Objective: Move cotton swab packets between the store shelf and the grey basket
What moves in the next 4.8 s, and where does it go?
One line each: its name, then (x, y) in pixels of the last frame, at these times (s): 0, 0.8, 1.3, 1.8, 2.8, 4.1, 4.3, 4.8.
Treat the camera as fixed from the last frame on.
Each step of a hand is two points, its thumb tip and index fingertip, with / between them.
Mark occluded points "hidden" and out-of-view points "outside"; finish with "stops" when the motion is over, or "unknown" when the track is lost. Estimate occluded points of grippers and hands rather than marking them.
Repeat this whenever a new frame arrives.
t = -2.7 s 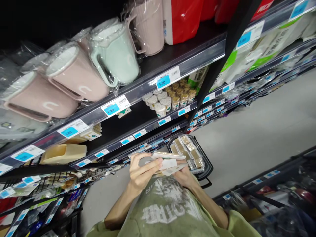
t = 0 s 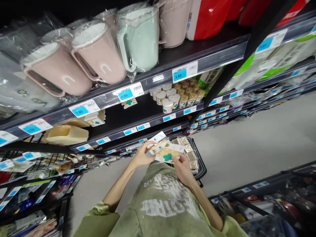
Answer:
bunch of cotton swab packets with green clover logo: (165, 149) (166, 148) (166, 149) (166, 149) (176, 155) (177, 148) (170, 129) (134, 108)
cotton swab packet with green clover logo: (129, 103) (129, 103) (129, 103) (129, 103) hidden (133, 109) (132, 112) hidden
left hand: (156, 157)/(155, 144) (160, 153)/(153, 140) (156, 147)/(151, 137) (163, 151)/(159, 140) unknown
right hand: (173, 156)/(171, 151) (172, 153)/(171, 147) (174, 152)/(172, 147) (170, 152)/(171, 145) (176, 156)/(174, 152) (176, 150)/(175, 146) (166, 133)/(167, 127) (137, 110)/(136, 104)

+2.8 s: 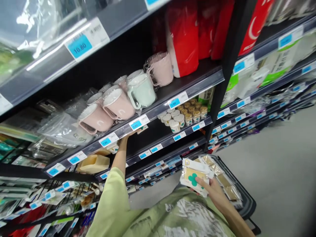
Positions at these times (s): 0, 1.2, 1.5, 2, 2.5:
bunch of cotton swab packets with green clover logo: (196, 176) (195, 168) (181, 148) (147, 132) (148, 133)
right hand: (195, 177)/(193, 173) (193, 171)/(193, 165) (178, 152)/(179, 146) (150, 134)/(148, 128) unknown

